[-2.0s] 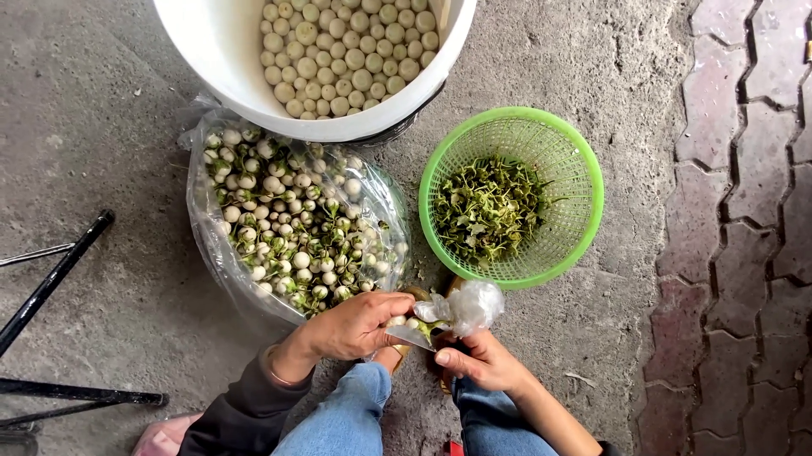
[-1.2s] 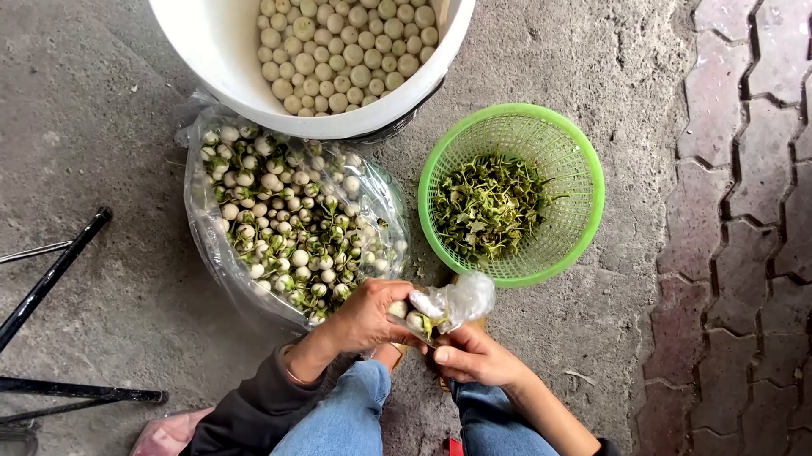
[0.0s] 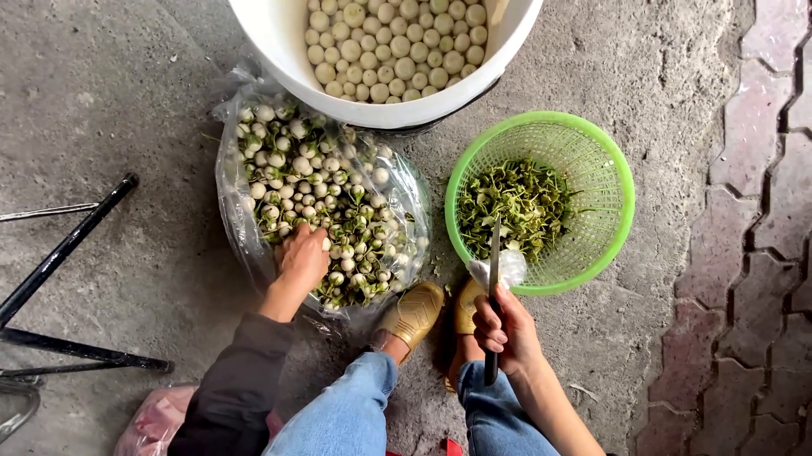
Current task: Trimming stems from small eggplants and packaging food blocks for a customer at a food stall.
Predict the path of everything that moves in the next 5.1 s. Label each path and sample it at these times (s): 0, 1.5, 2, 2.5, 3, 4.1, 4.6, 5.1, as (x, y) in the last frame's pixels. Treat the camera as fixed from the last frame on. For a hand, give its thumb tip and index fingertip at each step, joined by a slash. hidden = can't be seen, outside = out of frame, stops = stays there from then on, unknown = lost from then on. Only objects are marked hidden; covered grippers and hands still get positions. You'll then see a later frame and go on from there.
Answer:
black-handled knife: (492, 304) (449, 321) (462, 324) (451, 323) (509, 300) (502, 314) (508, 298) (450, 316)
handful of small white eggplants: (322, 243) (428, 309) (436, 312) (430, 313) (425, 311) (400, 295) hidden hidden
handful of small white eggplants: hidden hidden hidden hidden hidden hidden (333, 253) (375, 256)
left hand: (326, 254)/(322, 243) (447, 332)/(443, 304) (446, 332)/(440, 299) (446, 329)/(437, 303) (432, 299)/(450, 294) (392, 292)/(412, 276) (354, 260)/(338, 246) (383, 268)/(382, 249)
right hand: (497, 280)/(492, 296) (453, 335)/(444, 315) (467, 333)/(456, 344) (454, 336)/(446, 305) (515, 279)/(511, 298) (502, 298)/(491, 325) (511, 288)/(495, 255) (452, 329)/(455, 341)

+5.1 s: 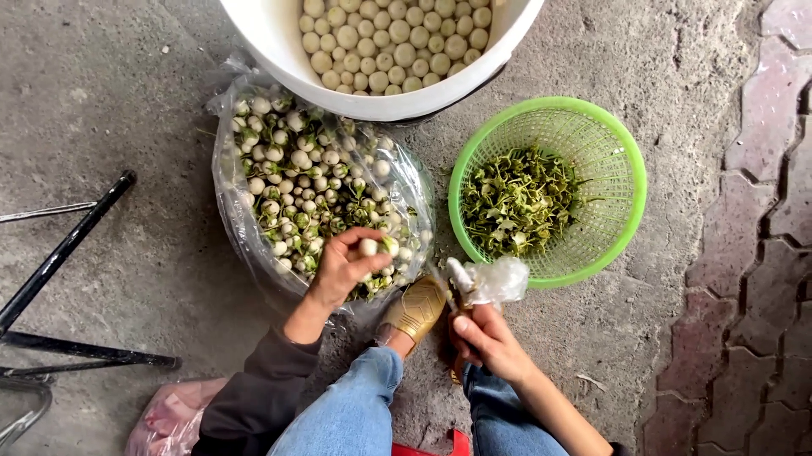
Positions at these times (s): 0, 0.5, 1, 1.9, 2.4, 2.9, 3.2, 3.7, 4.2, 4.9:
black-handled knife: (454, 309) (443, 336) (464, 324) (506, 273) (503, 280) (495, 285) (498, 295) (503, 301) (470, 309) (491, 307)
handful of small white eggplants: (377, 248) (405, 301) (428, 310) hidden hidden hidden hidden hidden hidden hidden
small white eggplant: hidden hidden hidden hidden hidden (352, 211) (441, 253) (451, 257) (463, 292) (467, 286)
left hand: (385, 260)/(384, 241) (422, 332)/(429, 302) (447, 332)/(450, 307) unknown
right hand: (456, 323)/(459, 335) (448, 345)/(460, 353) (472, 328)/(457, 318) (495, 268)/(491, 290) (494, 270)/(487, 307) (482, 279)/(481, 316) (487, 305)/(485, 338) (502, 303)/(495, 339) (470, 316)/(465, 330) (494, 299)/(487, 317)

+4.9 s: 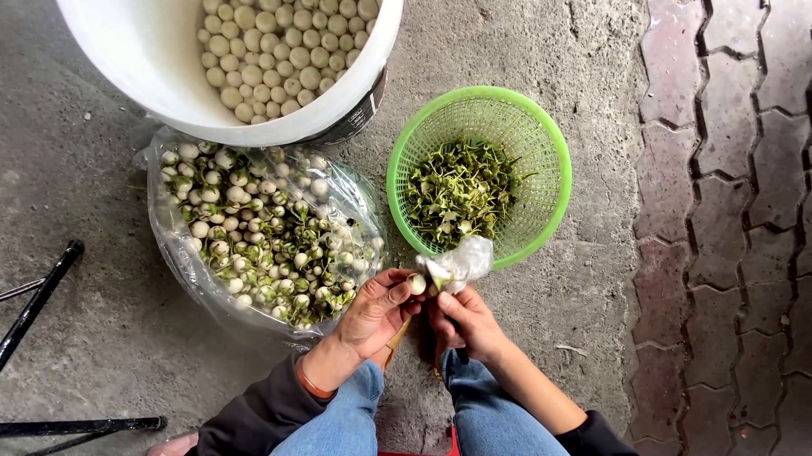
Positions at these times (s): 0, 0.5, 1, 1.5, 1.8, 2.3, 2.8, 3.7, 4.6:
black-handled knife: (439, 299) (438, 299) (441, 297) (457, 285) (443, 284) (449, 282) (438, 296) (446, 305) (439, 297)
small white eggplant: hidden hidden hidden hidden hidden (331, 240) (347, 245) (418, 303) (394, 284)
left hand: (408, 288)/(413, 273) (412, 294)/(410, 272) (407, 297)/(404, 275) (330, 271)/(326, 267) (343, 256)/(332, 250) (341, 266)/(337, 258) (354, 254)/(347, 232) (421, 306)/(422, 288) (388, 291)/(392, 274)
right hand: (440, 291)/(437, 310) (439, 289)/(430, 301) (441, 289)/(433, 299) (463, 252)/(463, 297) (447, 257)/(448, 293) (451, 264)/(443, 278) (442, 288)/(435, 317) (451, 304)/(435, 288) (438, 285)/(441, 305)

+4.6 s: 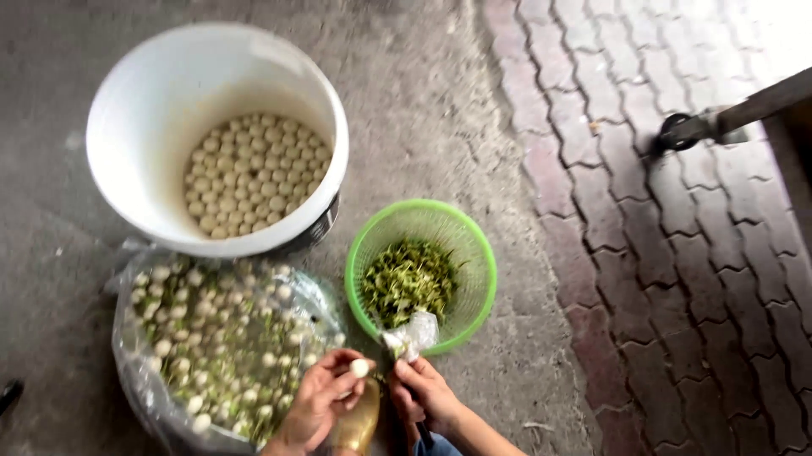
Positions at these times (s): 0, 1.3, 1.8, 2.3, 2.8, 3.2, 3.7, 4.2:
black-handled knife: (401, 375) (487, 418) outside outside outside outside (465, 417) (489, 417)
handful of small white eggplants: hidden hidden (345, 405) (369, 434) outside (369, 447) (371, 412) hidden
right hand: (399, 363)/(404, 383) (481, 384)/(470, 360) outside outside outside/(424, 450) (428, 450)/outside (465, 382)/(462, 430) (495, 371)/(492, 418)

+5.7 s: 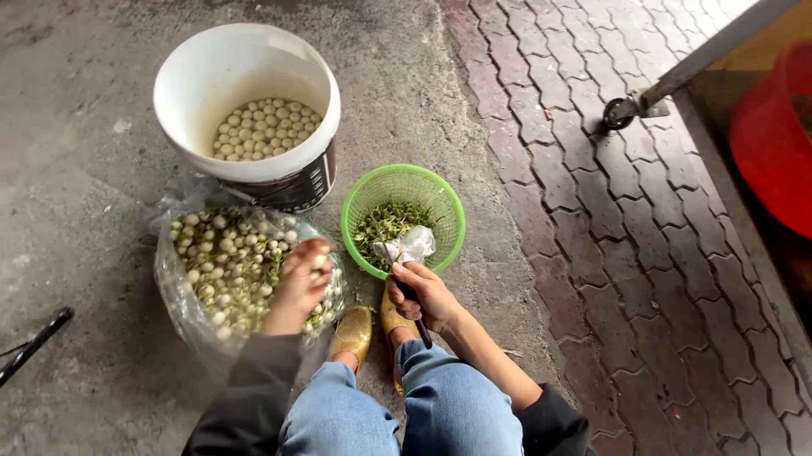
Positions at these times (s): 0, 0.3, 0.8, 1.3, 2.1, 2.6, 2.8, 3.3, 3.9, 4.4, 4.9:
black-handled knife: (403, 291) (401, 289) (402, 291) (388, 279) (416, 265) (408, 272) (397, 272) (361, 285) (391, 279) (394, 266) (397, 271)
handful of small white eggplants: (318, 263) (363, 263) (376, 273) (367, 280) (360, 279) hidden hidden hidden hidden hidden hidden
handful of small white eggplants: hidden hidden hidden hidden hidden hidden (222, 261) (345, 277) (358, 288) (342, 283) hidden
left hand: (322, 244)/(322, 242) (361, 247)/(368, 248) (375, 258)/(376, 259) (375, 269)/(371, 265) (361, 264)/(368, 257) (239, 250)/(223, 248) (235, 256)/(225, 256) (351, 278)/(354, 267) (364, 286)/(365, 275) (341, 279)/(346, 268) (251, 242)/(249, 238)
right hand: (395, 265)/(403, 277) (393, 272)/(400, 290) (390, 278)/(393, 300) (390, 286)/(395, 301) (411, 247)/(411, 265) (406, 259)/(389, 252) (392, 261)/(376, 252) (360, 290)/(369, 315) (391, 278)/(380, 286) (391, 248)/(397, 271) (398, 259)/(392, 266)

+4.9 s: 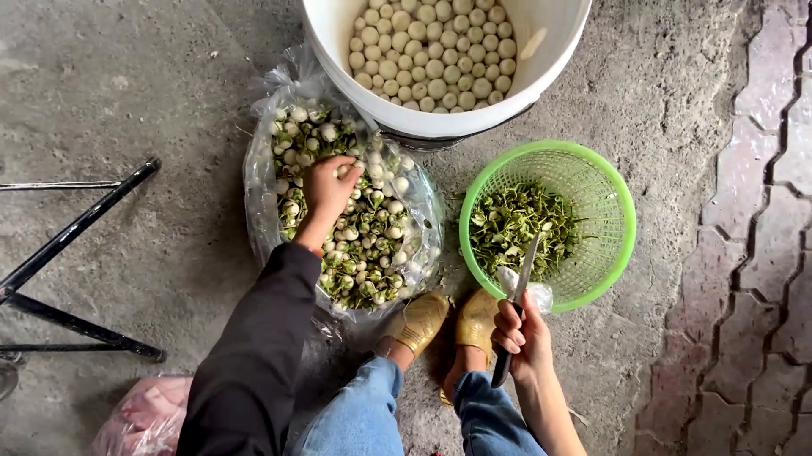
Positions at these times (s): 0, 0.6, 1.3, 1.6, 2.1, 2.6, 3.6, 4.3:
black-handled knife: (516, 308) (505, 312) (487, 317) (490, 319) (495, 323) (516, 307) (507, 309) (472, 315)
handful of small white eggplants: (348, 170) (341, 218) (467, 300) (469, 307) (466, 301) outside hidden hidden
small white eggplant: hidden hidden hidden hidden hidden hidden (361, 228) (465, 292)
left hand: (358, 172)/(357, 165) (343, 210)/(347, 192) (481, 305)/(490, 284) (486, 307)/(492, 299) (473, 295)/(483, 288) (430, 65)/outside (369, 237)/(367, 223) (457, 304)/(464, 281)
right hand: (526, 293)/(514, 298) (510, 294)/(497, 269) (487, 325)/(483, 336) (489, 325)/(486, 303) (493, 321)/(483, 323) (525, 285)/(513, 309) (514, 289)/(500, 277) (469, 325)/(474, 350)

